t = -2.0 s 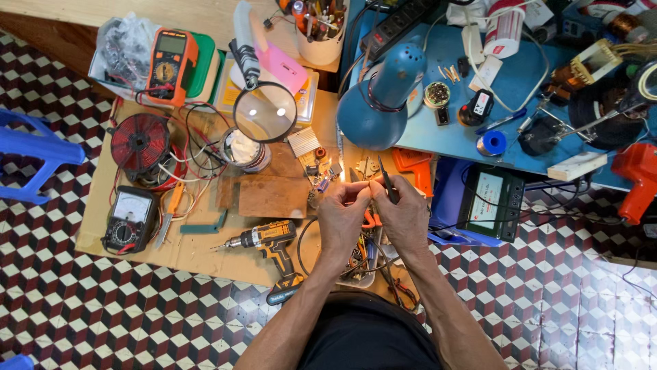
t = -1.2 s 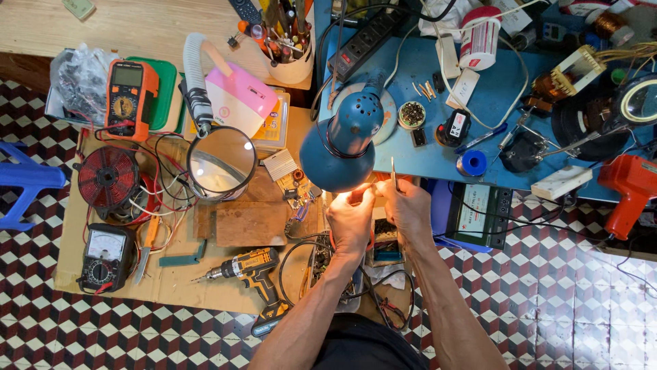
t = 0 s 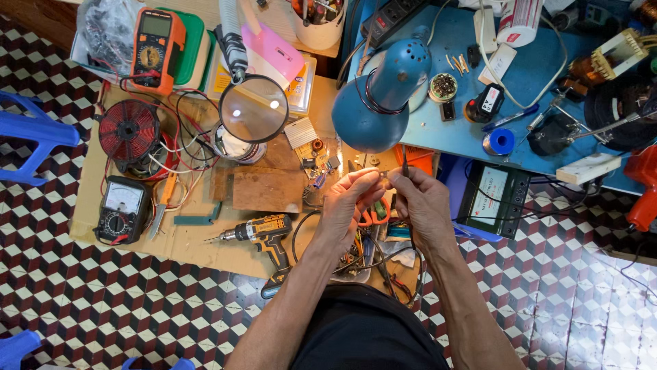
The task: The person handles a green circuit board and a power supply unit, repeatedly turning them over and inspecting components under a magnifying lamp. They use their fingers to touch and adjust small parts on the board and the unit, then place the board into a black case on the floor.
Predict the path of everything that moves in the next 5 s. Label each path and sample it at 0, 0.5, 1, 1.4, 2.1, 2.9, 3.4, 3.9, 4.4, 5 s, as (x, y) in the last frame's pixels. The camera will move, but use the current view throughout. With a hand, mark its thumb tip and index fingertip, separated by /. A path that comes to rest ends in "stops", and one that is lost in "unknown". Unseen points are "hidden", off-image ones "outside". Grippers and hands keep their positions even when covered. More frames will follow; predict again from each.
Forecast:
small copper-colored circuit piece: (384, 179) (357, 177) (359, 177) (363, 178) (367, 184) (351, 175) hidden hidden hidden (254, 206)
slim metal tweezers: (404, 165) (366, 198) (366, 196) (365, 196) (383, 207) (385, 208) (456, 129) (444, 120) (372, 126) (372, 126)
left hand: (371, 176)/(375, 172) (349, 179)/(351, 174) (352, 185)/(355, 176) (356, 185)/(357, 179) (358, 194)/(357, 187) (345, 190)/(344, 180) (317, 228)/(317, 219) (314, 259)/(319, 249) (275, 231)/(289, 234) (240, 204)/(257, 205)
right hand: (393, 173)/(388, 180) (374, 203)/(372, 188) (369, 202)/(377, 194) (378, 195)/(365, 204) (372, 208)/(371, 197) (381, 217)/(381, 212) (446, 131)/(453, 118) (450, 123)/(458, 103) (287, 235)/(287, 231) (261, 206)/(262, 205)

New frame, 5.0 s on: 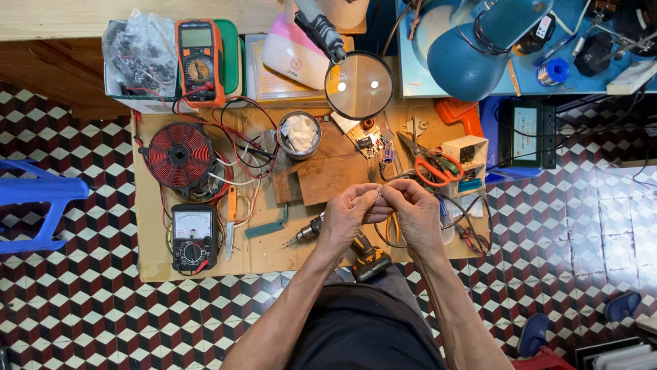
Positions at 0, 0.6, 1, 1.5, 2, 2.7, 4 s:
green circuit board with heat sink: (368, 139) (368, 139) (373, 142) (387, 153) (399, 193) (410, 196) (406, 194)
small copper-colored circuit piece: (380, 192) (346, 200) (355, 182) (363, 182) (383, 177) (415, 176) (415, 185)
left hand: (371, 192)/(380, 190) (342, 198)/(344, 198) (353, 187)/(348, 179) (360, 185)/(357, 179) (379, 178)/(377, 174) (411, 180)/(414, 176) (409, 177)/(405, 173)
right hand: (387, 191)/(384, 190) (367, 143)/(371, 130) (358, 126)/(375, 93) (382, 150)/(386, 138) (422, 167)/(406, 166) (441, 173)/(415, 165) (441, 171)/(417, 164)

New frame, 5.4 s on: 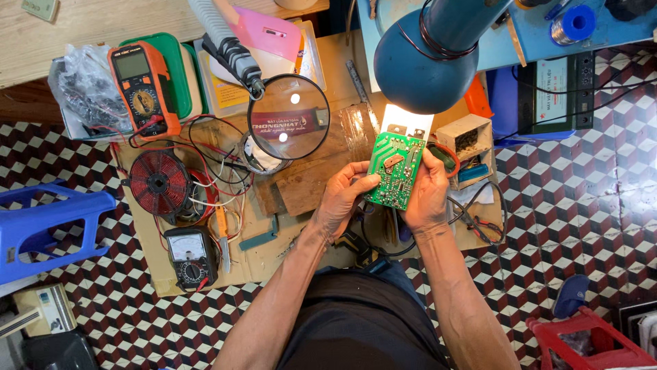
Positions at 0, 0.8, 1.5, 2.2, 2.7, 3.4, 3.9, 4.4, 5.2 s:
green circuit board with heat sink: (398, 162) (383, 185) (398, 170) (382, 184) (378, 191) stops
small copper-colored circuit piece: (393, 161) (381, 184) (399, 168) (382, 182) (385, 189) (386, 190) (386, 189) (384, 191) (379, 190)
left hand: (374, 178)/(378, 166) (360, 180)/(364, 176) (371, 195)/(373, 179) (363, 193)/(364, 183) (369, 198)/(370, 186) (375, 200)/(376, 185) (379, 202)/(374, 184) (375, 200)/(374, 186) (368, 194)/(365, 185)
right hand: (429, 148)/(407, 137) (421, 170)/(412, 160) (448, 177)/(426, 161) (431, 183)/(436, 165) (392, 197)/(395, 184) (392, 199)/(393, 185) (393, 198)/(395, 185) (391, 200)/(393, 186) (408, 177)/(408, 161)

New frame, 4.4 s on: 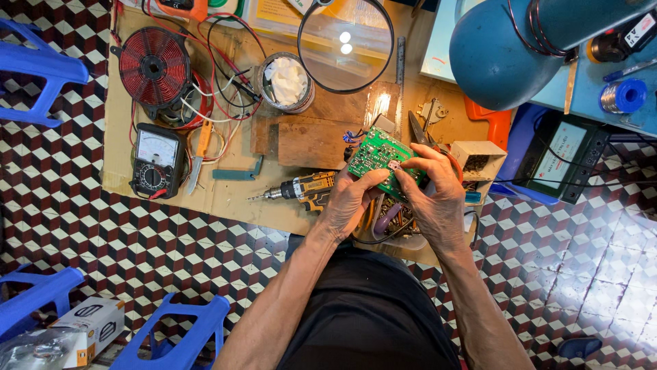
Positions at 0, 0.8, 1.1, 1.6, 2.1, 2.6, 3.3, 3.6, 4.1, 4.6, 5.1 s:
green circuit board with heat sink: (386, 165) (384, 167) (386, 168) (388, 166) (387, 166) (386, 167) (384, 170) (387, 166) (408, 142) (419, 131) (426, 137)
small copper-colored circuit piece: (394, 165) (388, 164) hidden hidden hidden hidden hidden hidden hidden (423, 126) (432, 139)
left hand: (382, 171)/(385, 158) (376, 164)/(376, 155) (376, 165)/(375, 155) (377, 163)/(376, 153) (377, 163)/(377, 156) (383, 165)/(380, 158) (382, 168)/(379, 161) (389, 162)/(386, 152) (411, 140)/(411, 130) (421, 129)/(424, 123) (430, 141)/(435, 132)
right hand: (398, 177)/(405, 164) (421, 162)/(423, 149) (413, 173)/(423, 156) (400, 175)/(418, 158) (399, 173)/(419, 160) (398, 175)/(417, 163) (414, 167)/(412, 166) (408, 164)/(408, 154) (430, 139)/(425, 133) (438, 132)/(438, 127) (446, 142)/(450, 134)

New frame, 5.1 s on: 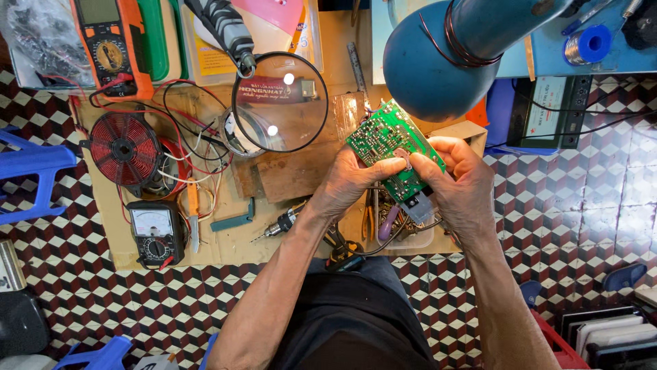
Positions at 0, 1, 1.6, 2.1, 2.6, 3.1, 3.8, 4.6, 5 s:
green circuit board with heat sink: (396, 157) (399, 168) (394, 172) (388, 176) (384, 175) (389, 174) (371, 165) (391, 167) (381, 171)
small copper-colored circuit piece: (402, 157) (407, 168) (399, 167) (390, 172) (388, 175) (391, 173) hidden hidden hidden
left hand: (400, 165)/(404, 149) (403, 175)/(404, 154) (395, 177)/(398, 154) (385, 183)/(386, 150) (381, 182)/(382, 152) (383, 182)/(385, 154) (374, 181)/(386, 172) (368, 187)/(378, 200) (364, 193)/(376, 194)
right hand: (417, 159)/(421, 145) (422, 171)/(427, 156) (409, 174)/(412, 156) (400, 180)/(402, 164) (400, 191)/(398, 175) (402, 188)/(406, 185) (376, 187)/(391, 181) (375, 204)/(400, 180) (374, 205)/(389, 184)

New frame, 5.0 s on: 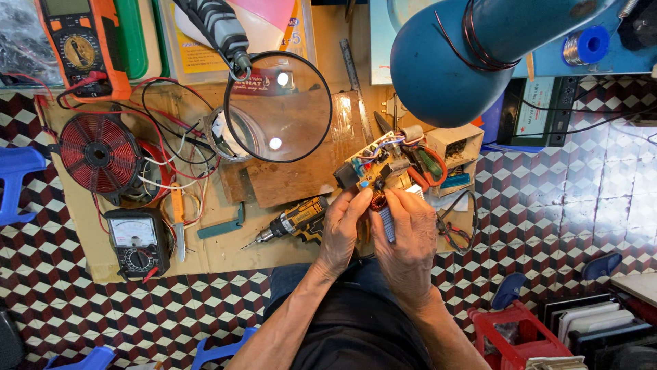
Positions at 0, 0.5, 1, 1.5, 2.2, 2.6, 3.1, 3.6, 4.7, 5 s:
green circuit board with heat sink: (380, 175) (376, 171) (374, 166) (374, 166) (373, 164) (374, 163) (373, 157) (380, 156) (383, 163) (380, 164)
left hand: (362, 197)/(374, 197) (356, 186)/(370, 175) (358, 183)/(371, 187) (358, 185)/(373, 187) (359, 184)/(373, 189) (359, 182)/(373, 189) (358, 175)/(369, 191) (359, 177)/(370, 160) (372, 168)/(383, 164) (369, 170)/(382, 164)
right hand: (374, 211)/(390, 190) (368, 210)/(385, 187) (363, 208)/(380, 177) (369, 199)/(380, 179) (365, 201)/(377, 177) (367, 201)/(377, 177) (359, 206)/(378, 164) (383, 187)/(390, 152) (414, 173)/(393, 160) (410, 173)/(387, 157)

